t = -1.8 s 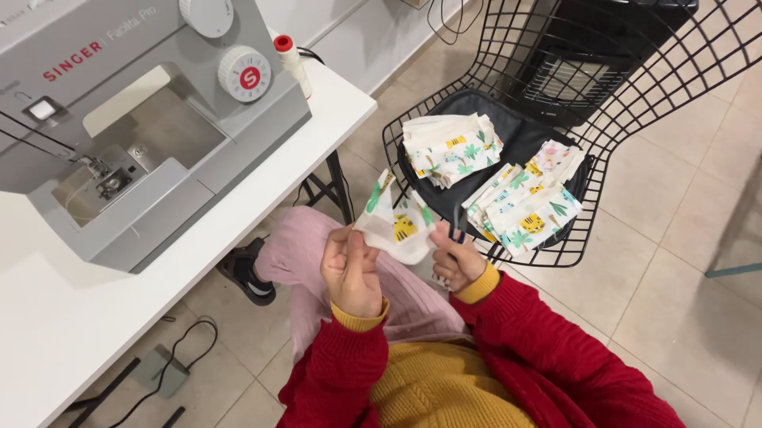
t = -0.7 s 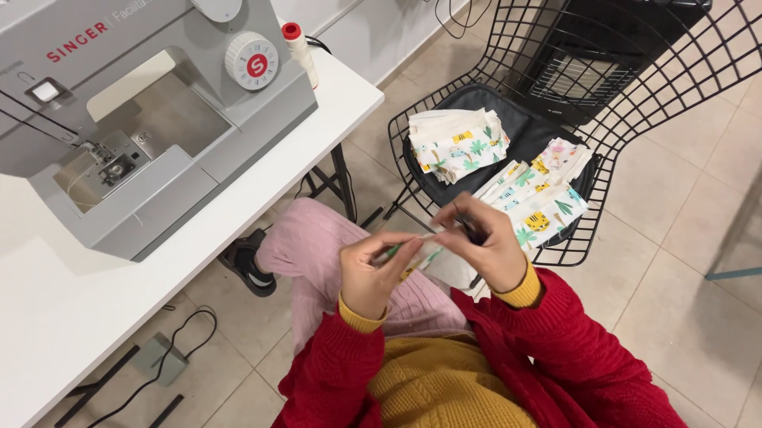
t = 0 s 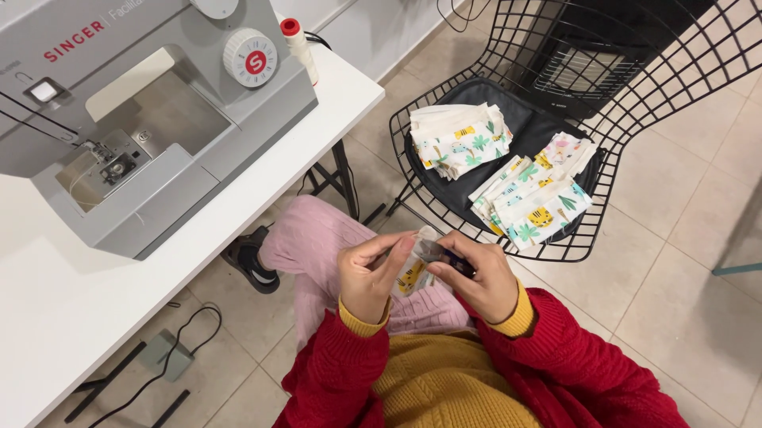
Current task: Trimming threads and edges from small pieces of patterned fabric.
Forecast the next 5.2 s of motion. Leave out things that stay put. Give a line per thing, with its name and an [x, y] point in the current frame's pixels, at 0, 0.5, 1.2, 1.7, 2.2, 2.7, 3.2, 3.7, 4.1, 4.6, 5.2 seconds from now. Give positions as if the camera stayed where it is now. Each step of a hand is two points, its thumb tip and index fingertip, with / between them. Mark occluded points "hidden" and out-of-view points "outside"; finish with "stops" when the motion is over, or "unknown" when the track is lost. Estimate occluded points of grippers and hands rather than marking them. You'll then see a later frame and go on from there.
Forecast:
dark thread snips: [450, 258] [450, 257] [451, 250] [453, 249] [469, 250] [460, 231] [431, 110] [501, 107] [505, 200] [539, 193] [526, 204]
fabric piece with yellow and blue tigers: [418, 264] [418, 266] [422, 268] [421, 268] [423, 266] [402, 239] [408, 131] [450, 134] [458, 141] stops
fabric piece with yellow tiger and green leaves: [545, 215] [545, 215] [545, 215] [545, 215] [545, 215] [545, 215] [545, 215] [545, 215] [545, 215] [544, 211] [560, 234]
left hand: [409, 243]/[414, 234] [412, 245]/[415, 234] [416, 250]/[418, 238] [416, 251]/[420, 239] [415, 250]/[418, 239] [361, 222]/[364, 212] [387, 211]/[377, 198] [388, 214]/[379, 199] [388, 211]/[379, 196] [392, 217]/[384, 201] [485, 245]/[465, 181]
right hand: [430, 266]/[435, 256] [431, 264]/[435, 260] [438, 256]/[440, 265] [439, 255]/[442, 266] [452, 260]/[455, 255] [446, 249]/[439, 243] [414, 120]/[425, 114] [488, 113]/[498, 100] [499, 214]/[500, 205] [526, 204]/[525, 189] [506, 202]/[518, 202]

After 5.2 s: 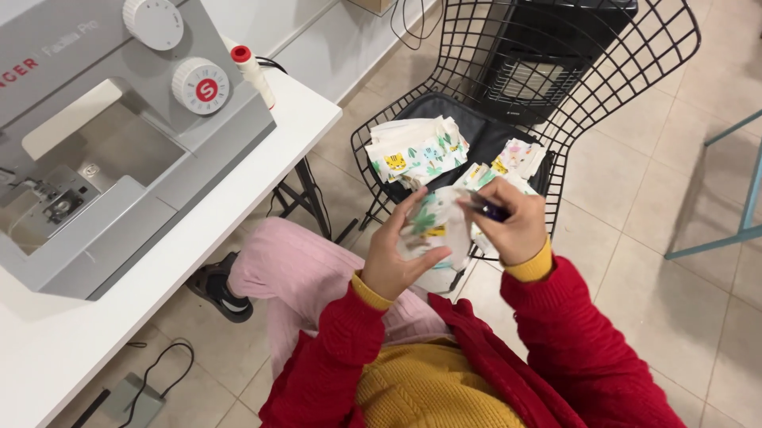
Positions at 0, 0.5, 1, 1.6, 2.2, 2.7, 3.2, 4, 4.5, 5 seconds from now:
dark thread snips: [485, 207] [470, 236] [446, 260] [451, 263] [454, 262] [455, 263] [456, 264] [456, 263] [459, 248] [471, 243]
fabric piece with yellow tiger and green leaves: [437, 232] [408, 288] [400, 273] [418, 277] [423, 281] [415, 289] [407, 294] [414, 294] [411, 291] [432, 280]
left hand: [449, 249]/[426, 189] [422, 244]/[424, 239] [411, 244]/[416, 238] [417, 249]/[421, 241] [424, 253]/[426, 244] [425, 254]/[426, 247] [425, 255]/[428, 246] [425, 254]/[426, 247] [411, 252]/[418, 250] [425, 257]/[425, 249]
right hand: [466, 206]/[477, 206] [448, 241]/[455, 243] [433, 269]/[438, 258] [436, 268]/[436, 261] [442, 268]/[442, 269] [443, 268]/[444, 269] [444, 268]/[445, 268] [444, 273]/[449, 270] [441, 263]/[442, 258] [440, 253]/[439, 244]

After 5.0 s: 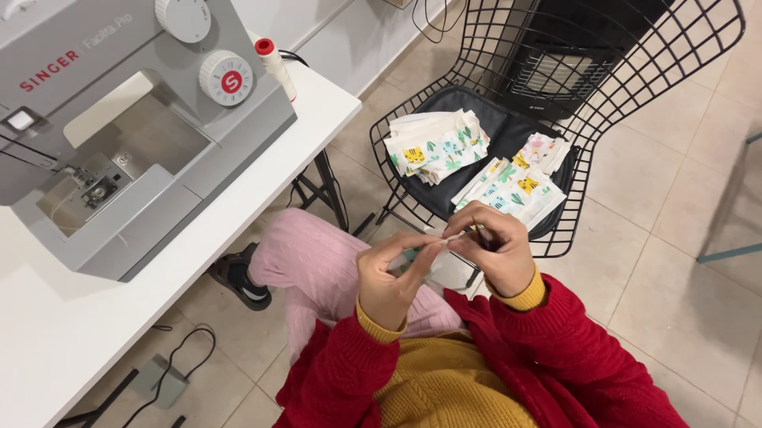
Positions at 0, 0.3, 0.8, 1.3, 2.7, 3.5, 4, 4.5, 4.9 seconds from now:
dark thread snips: [486, 237] [481, 233] [478, 234] [475, 245] [464, 234] [442, 266] [441, 263] [441, 262] [435, 258]
fabric piece with yellow tiger and green leaves: [443, 262] [439, 269] [450, 270] [434, 277] [431, 266] [419, 249] [418, 255] [419, 255] [425, 250]
left hand: [438, 249]/[438, 241] [445, 259]/[436, 237] [439, 258]/[430, 245] [424, 253]/[429, 259] [420, 245]/[413, 238] [404, 238]/[410, 234] [409, 244]/[416, 241] [412, 245]/[419, 240] [416, 246]/[423, 239]
right hand: [453, 246]/[452, 237] [457, 244]/[451, 243] [460, 246]/[455, 253] [449, 251]/[448, 255] [443, 246]/[445, 226] [430, 275]/[433, 270] [429, 269]/[430, 267] [432, 269]/[431, 269] [441, 265]/[430, 269]

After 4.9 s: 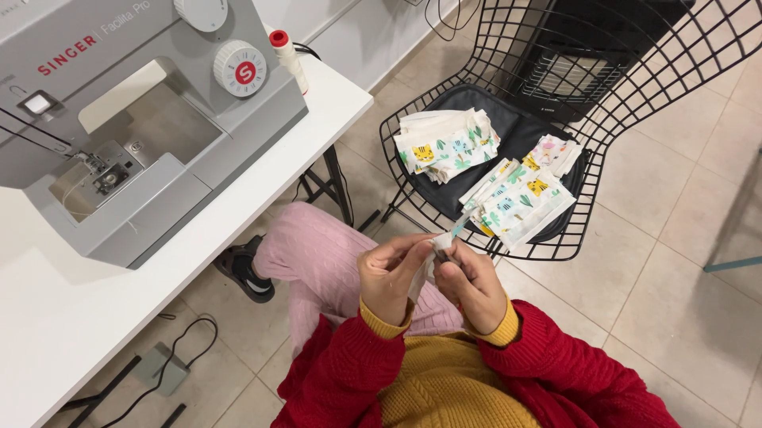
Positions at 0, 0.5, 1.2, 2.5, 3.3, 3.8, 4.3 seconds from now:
dark thread snips: [444, 258] [444, 257] [470, 248] [471, 186] [499, 111] [493, 195] [547, 155]
fabric piece with yellow tiger and green leaves: [435, 250] [444, 249] [437, 261] [434, 238] [441, 140] stops
fabric piece with blue tiger print: [526, 206] [526, 206] [526, 206] [526, 206] [526, 206] [526, 206] [512, 194]
left hand: [425, 246]/[433, 239] [428, 244]/[436, 237] [429, 243]/[434, 239] [413, 229]/[409, 214] [389, 226]/[388, 216] stops
right hand: [450, 265]/[438, 269] [453, 262]/[436, 265] [440, 254]/[449, 216] [452, 187]/[447, 187] [487, 109]/[494, 104] [484, 207]/[475, 197] [526, 162]/[524, 157]

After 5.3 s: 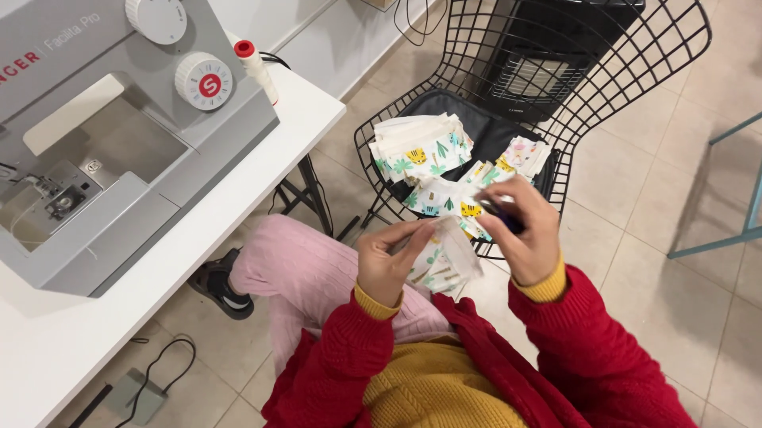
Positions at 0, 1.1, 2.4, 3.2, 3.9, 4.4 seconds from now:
dark thread snips: [500, 214] [458, 251] [458, 248] [458, 247] [475, 241] [474, 234]
fabric piece with green palm trees: [443, 257] [434, 261] [436, 265] [437, 265] [427, 273] [436, 276]
left hand: [431, 233]/[436, 222] [431, 243]/[432, 232] [433, 245]/[435, 232] [434, 244]/[436, 230] [433, 245]/[430, 226] [430, 252]/[430, 240]
right hand: [474, 220]/[481, 202] [445, 262]/[450, 259] [449, 253]/[457, 266] [450, 251]/[454, 265] [447, 247]/[444, 240] [456, 243]/[451, 248]

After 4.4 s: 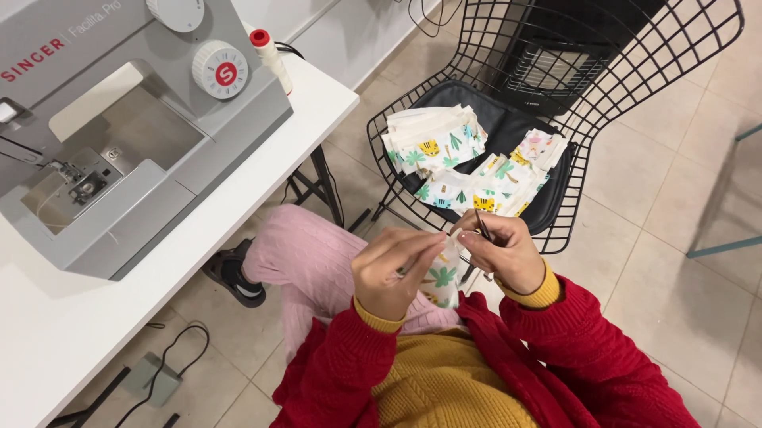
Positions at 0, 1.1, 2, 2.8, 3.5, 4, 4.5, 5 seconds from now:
dark thread snips: [482, 227] [515, 186] [469, 219] [433, 247] [437, 246] [439, 248] [445, 216] [440, 88]
fabric piece with green palm trees: [443, 269] [422, 206] [440, 251] [425, 239] [442, 231] [445, 233] [417, 246] [396, 124]
left hand: [437, 245]/[438, 233] [340, 213]/[348, 209] [423, 233]/[420, 225] [412, 234]/[420, 232] [422, 241]/[429, 229] [425, 244]/[430, 234] [405, 221]/[407, 216] [350, 211]/[350, 203]
right hand: [464, 236]/[458, 242] [494, 196]/[492, 198] [441, 231]/[444, 221] [430, 255]/[426, 260] [441, 252]/[433, 268] [446, 252]/[441, 272] [428, 223]/[429, 208] [423, 82]/[427, 89]

